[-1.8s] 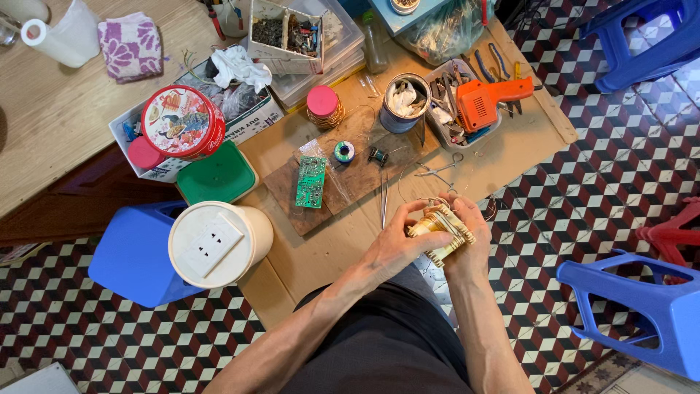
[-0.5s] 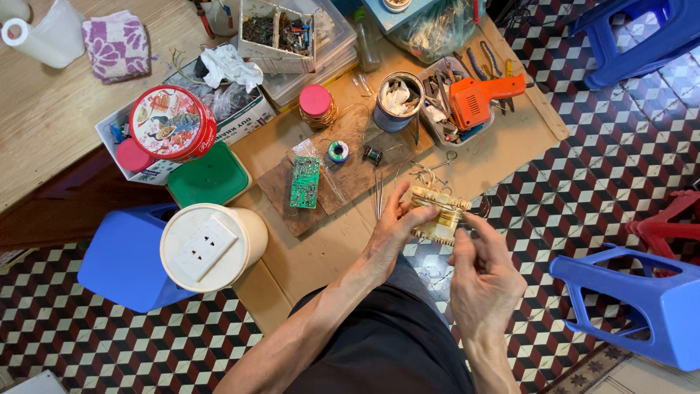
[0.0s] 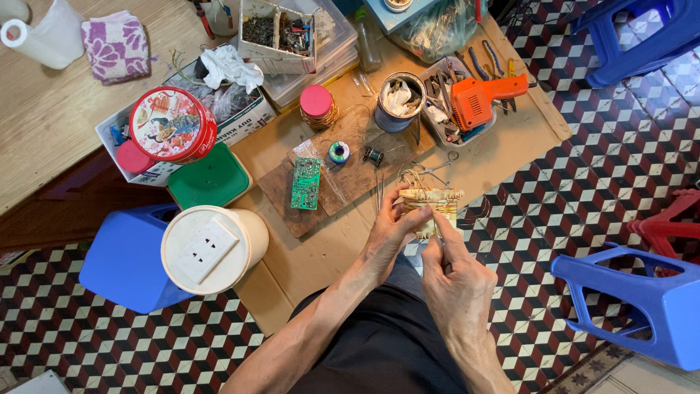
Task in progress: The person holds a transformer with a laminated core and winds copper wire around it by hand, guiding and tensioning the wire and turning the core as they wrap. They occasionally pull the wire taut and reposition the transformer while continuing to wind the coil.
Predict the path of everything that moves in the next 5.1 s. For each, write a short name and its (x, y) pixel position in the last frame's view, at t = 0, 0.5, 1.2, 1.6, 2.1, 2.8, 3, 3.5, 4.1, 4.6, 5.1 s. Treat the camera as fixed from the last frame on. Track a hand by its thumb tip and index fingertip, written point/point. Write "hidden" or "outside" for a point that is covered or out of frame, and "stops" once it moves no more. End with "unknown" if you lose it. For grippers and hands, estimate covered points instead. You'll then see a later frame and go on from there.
cream transformer bobbin with copper windings: (433, 211) (428, 212) (428, 216) (424, 219) (416, 227) (417, 232) (418, 232) (418, 233) (411, 251) (411, 251) (408, 257)
loose copper wire strand: (477, 208) (474, 209) (472, 209) (471, 210) (453, 219) (436, 210) (434, 209) (444, 218) (430, 227) (427, 224) (422, 231)
left hand: (422, 210)/(407, 184) (398, 206)/(408, 178) (403, 197)/(410, 185) (399, 187)/(414, 176) (410, 198)/(408, 191) (422, 209)/(411, 196) (425, 206)/(408, 196) (419, 206)/(402, 198) (403, 205)/(411, 223) (411, 221)/(407, 224) (412, 223)/(401, 227)
right hand: (436, 241)/(440, 211) (427, 244)/(430, 213) (423, 248)/(425, 218) (426, 254)/(425, 223) (443, 237)/(446, 229) (435, 210)/(443, 204) (435, 215)/(438, 209) (440, 239)/(432, 225) (437, 237)/(424, 230) (438, 227)/(424, 226) (431, 240)/(420, 236)

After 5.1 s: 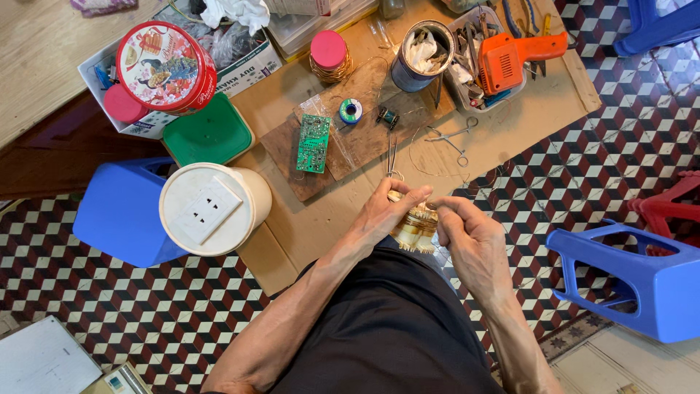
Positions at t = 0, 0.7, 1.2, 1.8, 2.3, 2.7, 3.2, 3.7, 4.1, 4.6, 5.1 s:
cream transformer bobbin with copper windings: (416, 227) (412, 244) (410, 261) (406, 247) (406, 230) (412, 233) (411, 232) (408, 232) (410, 217) (405, 202) (384, 198)
loose copper wire strand: (434, 201) (424, 223) hidden hidden hidden hidden hidden hidden hidden hidden hidden
left hand: (424, 193)/(409, 195) (423, 207)/(417, 217) (434, 227)/(426, 240) (414, 215)/(411, 225) (397, 226)/(405, 188) (407, 230)/(401, 194) (406, 225)/(397, 195) (401, 219)/(407, 199) (406, 199)/(417, 183) (392, 174)/(428, 177) (356, 157)/(424, 162)
right hand: (444, 212)/(431, 206) (431, 243)/(422, 225) (430, 277)/(423, 250) (429, 250)/(420, 230) (426, 242)/(433, 234) (444, 238)/(452, 233) (443, 238)/(447, 217) (436, 236)/(431, 211) (444, 227)/(428, 197) (433, 213)/(417, 182) (413, 219)/(431, 159)

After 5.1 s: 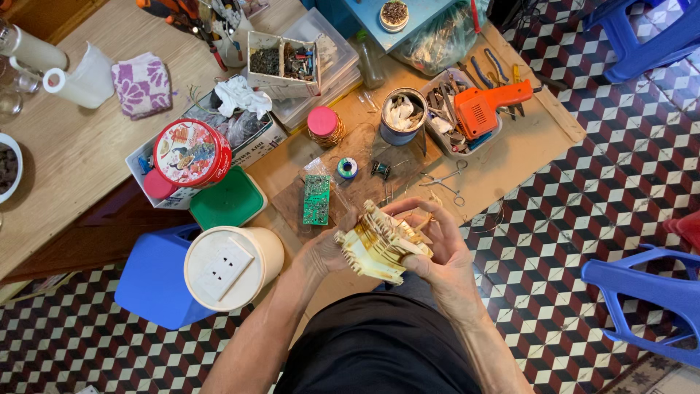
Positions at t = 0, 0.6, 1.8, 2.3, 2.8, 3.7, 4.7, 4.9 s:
cream transformer bobbin with copper windings: (380, 243) (390, 201) (394, 170) (414, 238) (416, 241) (427, 211) (438, 243) (436, 240)
loose copper wire strand: hidden hidden (424, 223) (426, 187) (439, 190) (427, 247) (458, 203) (461, 219)
left hand: (348, 209)/(416, 207) (376, 181)/(374, 172) (355, 124)/(390, 144) (415, 211)/(413, 203) (409, 213)/(416, 206) (412, 174)/(407, 191) (431, 206)/(425, 214) (430, 206)/(420, 219)
right hand: (407, 261)/(421, 203) (409, 225)/(432, 188) (438, 245)/(424, 241) (443, 187)/(445, 190) (450, 170)/(454, 171) (427, 257)/(424, 257) (469, 202)/(466, 197) (470, 223)/(476, 227)

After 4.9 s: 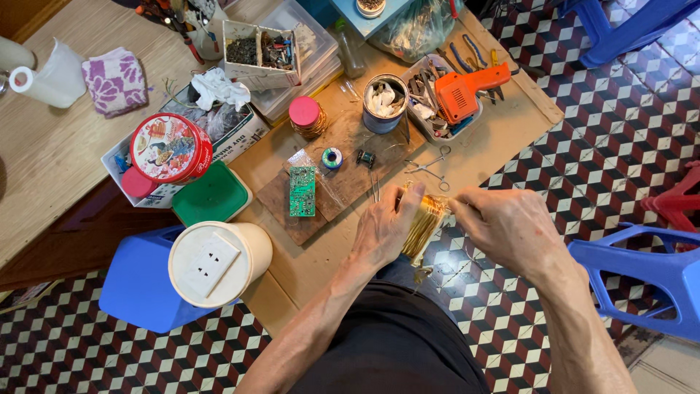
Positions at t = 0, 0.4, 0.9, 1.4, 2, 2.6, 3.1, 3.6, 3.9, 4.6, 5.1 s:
cream transformer bobbin with copper windings: (423, 224) (422, 203) (436, 207) (426, 202) (422, 183) (379, 215) (395, 226) (394, 225) (410, 230) (438, 236) (455, 232)
loose copper wire strand: (446, 201) (416, 243) (414, 239) (419, 242) (457, 213) (430, 234) hidden hidden hidden hidden hidden
left hand: (415, 191)/(406, 205) (409, 165)/(406, 190) (426, 166)/(417, 184) (418, 177)/(422, 192) (430, 172)/(402, 165) (381, 217)/(358, 195) (403, 235)/(370, 205) (409, 228)/(371, 198) (429, 233)/(389, 203) (435, 239)/(411, 202) (470, 241)/(441, 201)
right hand: (455, 205)/(460, 209) (419, 255)/(416, 254) (410, 243)/(407, 232) (424, 260)/(420, 249) (471, 240)/(468, 230) (458, 187)/(441, 213) (431, 205)/(421, 189) (443, 227)/(415, 215) (448, 232)/(423, 227) (465, 234)/(460, 227) (471, 229)/(485, 204)

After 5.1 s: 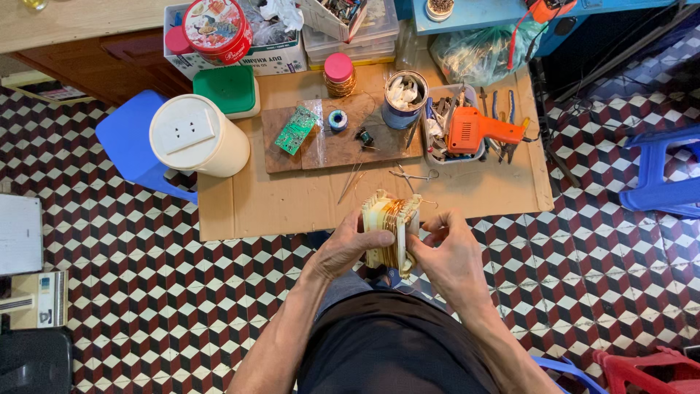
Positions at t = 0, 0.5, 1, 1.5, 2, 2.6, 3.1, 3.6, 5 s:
cream transformer bobbin with copper windings: (389, 231) (398, 239) (387, 236) (399, 234) (406, 208) (375, 167) (404, 194) (405, 242) (412, 226)
loose copper wire strand: hidden hidden hidden hidden hidden (407, 238) (413, 237) (422, 204) hidden
left hand: (391, 238)/(398, 203) (401, 253)/(404, 216) (381, 240)/(393, 206) (400, 238)/(409, 213) (410, 199)/(412, 188) (378, 154)/(369, 145) (395, 170)/(395, 158) (406, 222)/(401, 195) (404, 198)/(401, 182)
right hand: (403, 236)/(430, 226) (405, 245)/(402, 238) (415, 240)/(406, 234) (404, 234)/(404, 224) (447, 229)/(426, 217) (427, 268)/(420, 284) (420, 242)/(412, 252) (422, 190)/(430, 202) (411, 213)/(407, 207)

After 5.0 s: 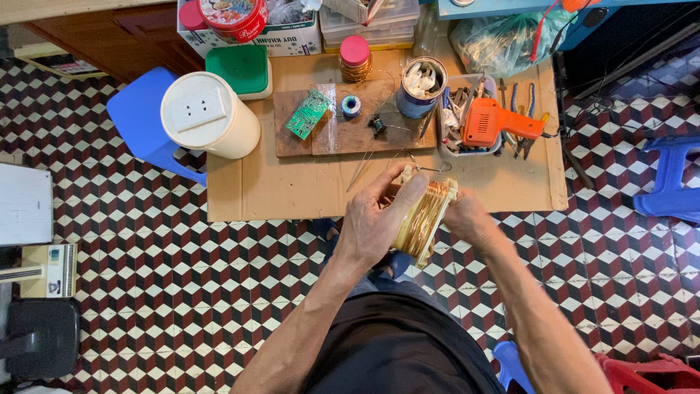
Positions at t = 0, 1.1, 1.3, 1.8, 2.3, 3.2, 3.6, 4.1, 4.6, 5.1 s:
cream transformer bobbin with copper windings: (422, 217) (403, 186) (405, 177) (419, 194) (381, 235) (370, 235) (362, 232) (361, 234) (366, 240) (354, 258)
loose copper wire strand: hidden (410, 219) (398, 231) (396, 216) (393, 201) (413, 239) (395, 271) (362, 276) (385, 273) (390, 265)
left hand: (417, 187)/(413, 171) (404, 157)/(386, 156) (399, 143)/(386, 148) (415, 158)/(404, 157) (382, 204)/(381, 195) (371, 215)/(353, 207) (358, 207)/(343, 206) (347, 207)/(342, 211) (343, 204)/(368, 221) (341, 240)/(365, 241)
right hand: (420, 204)/(416, 198) (407, 228)/(404, 231) (400, 250)/(396, 248) (413, 219)/(409, 215) (397, 195)/(402, 195) (370, 244)/(380, 252) (350, 291)/(355, 292) (364, 290)/(364, 290) (372, 280)/(370, 279) (363, 288)/(363, 290)

